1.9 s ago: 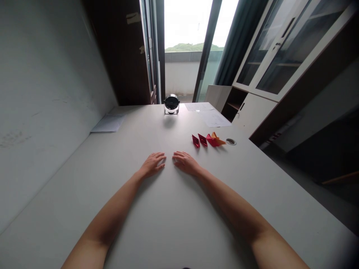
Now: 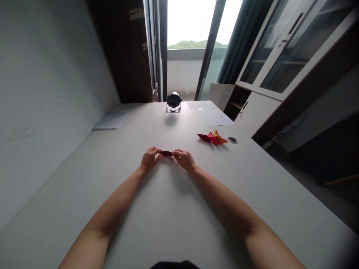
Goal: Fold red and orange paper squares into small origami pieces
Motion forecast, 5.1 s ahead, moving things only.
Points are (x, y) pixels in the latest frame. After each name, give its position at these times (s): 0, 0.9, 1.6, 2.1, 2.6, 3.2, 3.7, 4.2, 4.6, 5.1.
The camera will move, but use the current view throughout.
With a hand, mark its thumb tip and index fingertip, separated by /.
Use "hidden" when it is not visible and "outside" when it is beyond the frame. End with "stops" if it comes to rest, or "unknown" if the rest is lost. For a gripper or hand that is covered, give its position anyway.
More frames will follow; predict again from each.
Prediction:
left hand: (160, 156)/(162, 153) (159, 154)/(160, 155) (150, 146)/(152, 149) (147, 145)/(147, 150) (161, 153)/(160, 153) (165, 159)/(164, 159) (164, 154)/(163, 153) (167, 157)/(166, 157) (167, 157)/(166, 157) (166, 158)/(166, 153)
right hand: (173, 155)/(171, 157) (172, 156)/(172, 158) (172, 156)/(171, 157) (175, 153)/(173, 155) (176, 151)/(175, 153) (173, 154)/(173, 153) (176, 149)/(177, 144) (174, 151)/(173, 154) (172, 153)/(174, 154) (169, 157)/(169, 152)

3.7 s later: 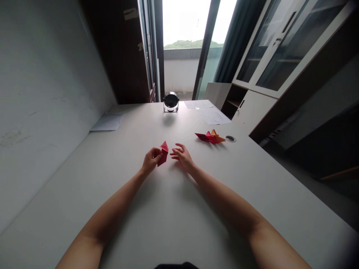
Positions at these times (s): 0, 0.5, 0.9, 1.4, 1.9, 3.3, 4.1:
left hand: (163, 154)/(162, 154) (166, 158)/(165, 157) (165, 157)/(165, 158) (165, 159)/(164, 153) (164, 160)/(168, 156) (161, 155)/(163, 149) (155, 151)/(154, 147)
right hand: (174, 149)/(175, 144) (173, 151)/(171, 155) (170, 153)/(172, 154) (167, 158)/(168, 153) (169, 156)/(166, 151) (174, 153)/(173, 150) (173, 152)/(172, 148)

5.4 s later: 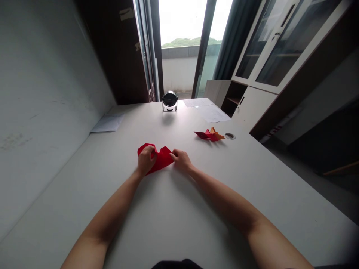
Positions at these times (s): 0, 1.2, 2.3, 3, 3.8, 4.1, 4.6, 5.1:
red origami paper: (156, 158) (107, 160) stops
red origami paper: (201, 135) (201, 134) (193, 137) (159, 157) (158, 153) (157, 154) (157, 153) (161, 154)
left hand: (154, 153)/(155, 153) (117, 157)/(117, 149) (161, 156)/(163, 154) (161, 154)/(162, 150) (157, 152)/(158, 153) (156, 151)/(156, 153) (155, 151)/(158, 152) (159, 153)/(161, 151)
right hand: (171, 155)/(173, 158) (202, 133)/(200, 133) (193, 135)/(193, 137) (163, 153)/(164, 155) (167, 150)/(169, 151) (163, 155)/(162, 156) (163, 156)/(160, 151) (164, 155)/(162, 155)

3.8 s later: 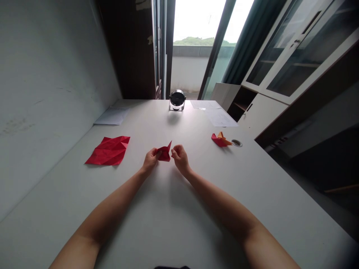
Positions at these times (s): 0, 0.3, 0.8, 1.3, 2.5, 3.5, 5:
red origami paper: (164, 153) (162, 154) (163, 153) (166, 155) (164, 148) (162, 149) (157, 147)
left hand: (162, 151)/(162, 152) (160, 150)/(160, 152) (159, 150)/(162, 151) (164, 153)/(166, 151) (154, 145)/(158, 146) (161, 150)/(161, 150) (156, 148)/(158, 147)
right hand: (172, 150)/(174, 151) (167, 155)/(166, 156) (167, 156)/(165, 150) (168, 155)/(166, 154) (174, 148)/(174, 150) (174, 150)/(172, 151) (167, 159)/(163, 156)

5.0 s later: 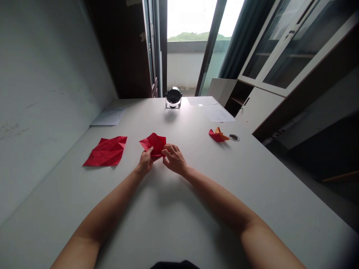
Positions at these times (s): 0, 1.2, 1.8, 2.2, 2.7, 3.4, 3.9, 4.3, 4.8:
red origami paper: (154, 146) (158, 149) (161, 151) (160, 150) (162, 151) (164, 153) (159, 150) (134, 152) (112, 153)
left hand: (154, 147)/(156, 146) (153, 145)/(158, 146) (156, 147)/(158, 149) (155, 147)/(157, 150) (154, 146)/(157, 150) (152, 145)/(155, 146) (147, 142)/(150, 144) unknown
right hand: (165, 157)/(161, 154) (166, 151)/(165, 146) (169, 148)/(170, 147) (172, 146)/(171, 148) (178, 142)/(177, 145) (182, 138)/(182, 140) (172, 144)/(172, 147) (170, 146)/(169, 151) (168, 148)/(168, 152)

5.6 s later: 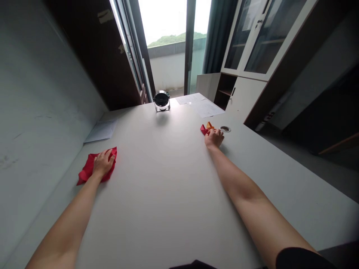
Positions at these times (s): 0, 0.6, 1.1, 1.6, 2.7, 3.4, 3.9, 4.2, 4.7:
red origami paper: (205, 131) (159, 153) (160, 156) (160, 156) (152, 158) (147, 161) (153, 169) (154, 170) (161, 157)
left hand: (113, 157)/(112, 151) (154, 154)/(155, 152) (154, 158)/(156, 159) (156, 155)/(157, 156) (145, 151)/(145, 156) (137, 149)/(141, 156) (144, 149)/(149, 156) (145, 149)/(150, 157) (160, 156)/(155, 147)
right hand: (206, 133)/(208, 136) (169, 153)/(167, 154) (168, 155)/(167, 157) (167, 158)/(165, 155) (166, 156)/(165, 157) (158, 171)/(156, 174) (160, 167)/(159, 169) (161, 169)/(158, 170) (165, 157)/(167, 159)

